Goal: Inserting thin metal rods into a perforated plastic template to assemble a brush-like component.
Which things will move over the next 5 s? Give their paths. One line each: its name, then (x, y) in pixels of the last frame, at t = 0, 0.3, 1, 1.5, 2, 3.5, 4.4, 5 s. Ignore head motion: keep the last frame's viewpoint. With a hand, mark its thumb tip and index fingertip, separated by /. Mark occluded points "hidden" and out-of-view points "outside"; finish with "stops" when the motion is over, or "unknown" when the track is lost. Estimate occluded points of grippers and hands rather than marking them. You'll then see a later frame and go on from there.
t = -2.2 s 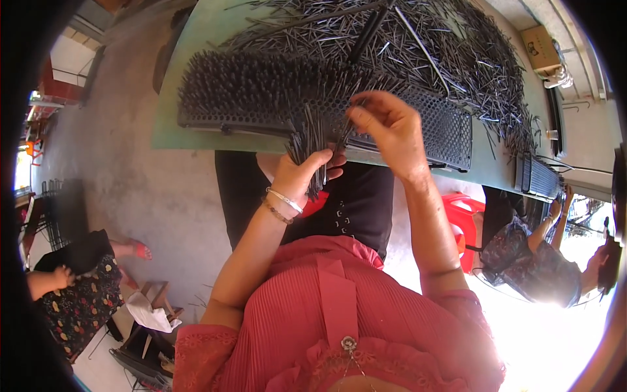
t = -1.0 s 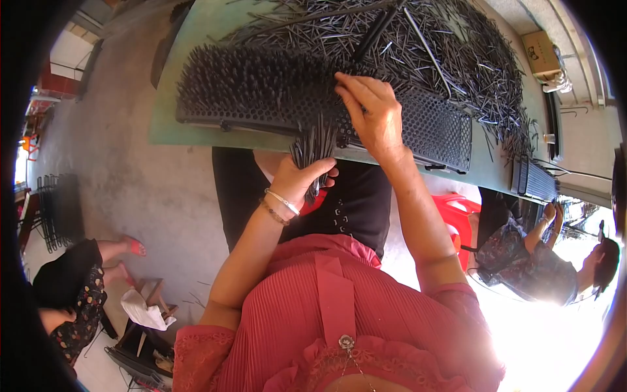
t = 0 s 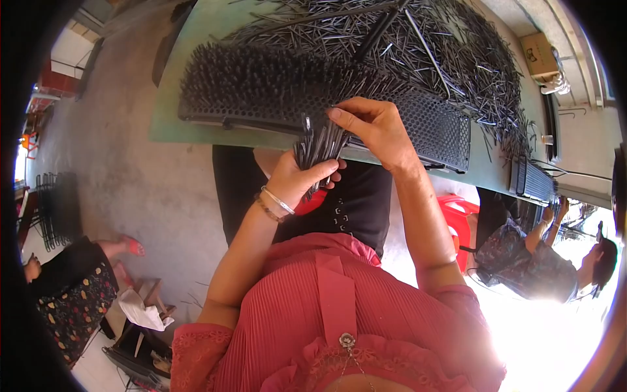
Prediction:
bundle of thin dark metal rods: (317, 152) (313, 157) (302, 157) (303, 158) (304, 158) (307, 153) (307, 152) (304, 148)
left hand: (332, 163)/(336, 155) (328, 166)/(333, 163) (318, 160)/(322, 153) (319, 162)/(322, 151) (319, 162)/(323, 153) (324, 156)/(328, 149) stops
right hand: (333, 116)/(334, 112) (347, 97)/(344, 91) (325, 74)/(329, 64) (313, 87)/(310, 75) (313, 86)/(311, 76) (339, 76)/(346, 67) (326, 96)/(326, 82) (327, 114)/(334, 104)

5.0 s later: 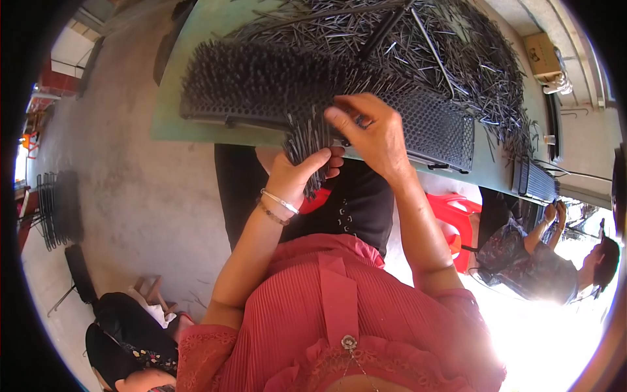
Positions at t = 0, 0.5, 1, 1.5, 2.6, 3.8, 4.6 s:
bundle of thin dark metal rods: (309, 147) (305, 156) stops
right hand: (333, 113)/(340, 103) (336, 77)/(340, 65) (326, 82)/(329, 70) (317, 94)/(317, 70) (320, 89)/(313, 74) (341, 81)/(344, 72) (328, 112)/(333, 101)

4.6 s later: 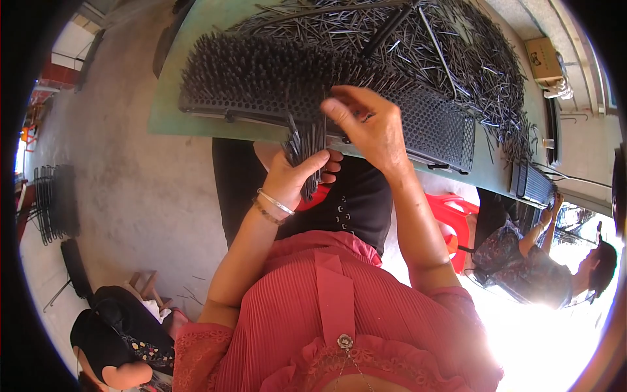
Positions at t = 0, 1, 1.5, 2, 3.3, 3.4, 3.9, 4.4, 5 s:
bundle of thin dark metal rods: (307, 152) (290, 157) (289, 157) (287, 156) (286, 155) (287, 155) (287, 156) (283, 156) (298, 154)
left hand: (324, 153)/(329, 145) (307, 154)/(312, 153) (307, 154)/(312, 151) (304, 153)/(307, 150) (300, 152)/(306, 145) (300, 152)/(305, 145) (302, 152)/(307, 143) (301, 155)/(304, 143) (314, 151)/(322, 145)
right hand: (330, 108)/(336, 97) (332, 72)/(340, 63) (326, 78)/(330, 68) (316, 96)/(320, 85) (322, 82)/(325, 67) (321, 87)/(320, 74) (324, 85)/(324, 68) (310, 101)/(321, 99) (332, 75)/(336, 73)

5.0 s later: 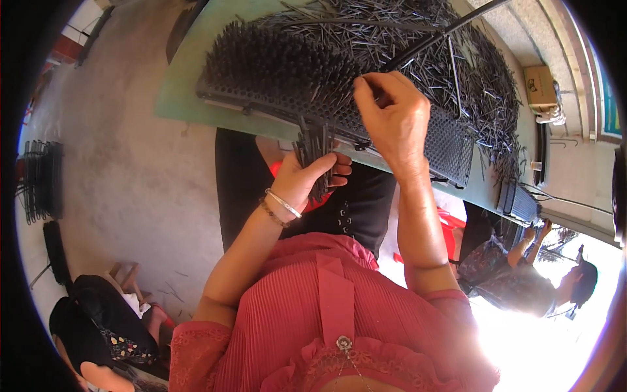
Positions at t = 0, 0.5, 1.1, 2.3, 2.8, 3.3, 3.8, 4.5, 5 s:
bundle of thin dark metal rods: (315, 156) (316, 159) (310, 158) (297, 153) (299, 156) (300, 157) (303, 157) (300, 159) (297, 154)
left hand: (331, 154)/(338, 150) (330, 155)/(337, 153) (325, 153)/(330, 151) (314, 146)/(318, 145) (315, 150)/(319, 148) (316, 152)/(321, 147) (317, 155)/(323, 149) (316, 157)/(324, 146) (313, 154)/(320, 142)
right hand: (363, 85)/(366, 84) (370, 89)/(372, 88) (358, 95)/(361, 92) (356, 93)/(357, 87) (341, 87)/(348, 77) (325, 98)/(324, 83) (325, 95)/(325, 78) (332, 97)/(326, 84) (320, 120)/(319, 116)

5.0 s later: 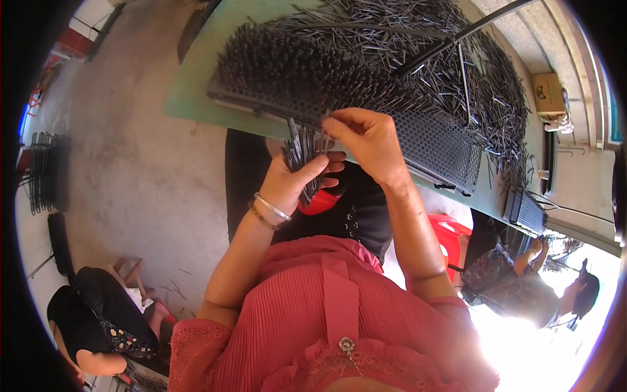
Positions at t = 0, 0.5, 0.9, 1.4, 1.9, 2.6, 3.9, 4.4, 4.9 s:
right hand: (329, 124)/(328, 120) (323, 73)/(323, 64) (316, 84)/(320, 75) (317, 93)/(319, 87) (312, 95)/(315, 87) (307, 100)/(310, 89) (332, 82)/(338, 72) (326, 86)/(335, 75) (320, 91)/(329, 82)

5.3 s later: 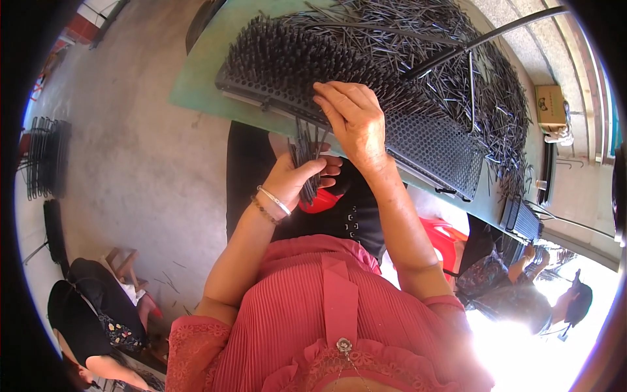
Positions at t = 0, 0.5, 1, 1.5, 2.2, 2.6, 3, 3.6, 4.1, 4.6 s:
bundle of thin dark metal rods: (307, 162) (304, 161) (330, 171) (333, 172) (327, 174) (329, 176) (330, 177) (320, 173) (318, 174) (324, 175)
left hand: (321, 159)/(328, 149) (325, 161)/(330, 148) (350, 161)/(358, 158) (352, 166)/(360, 161) (345, 167)/(355, 161) (347, 168)/(358, 163) (350, 172)/(361, 165) (339, 162)/(350, 159) (338, 163)/(349, 158) (338, 169)/(352, 164)
right hand: (323, 101)/(323, 85) (337, 104)/(338, 90) (383, 129)/(381, 120) (380, 96)/(386, 87) (362, 111)/(367, 94) (362, 105)/(365, 93) (348, 149)/(350, 143) (369, 89)/(374, 82) (347, 106)/(352, 95) (348, 109)/(354, 95)

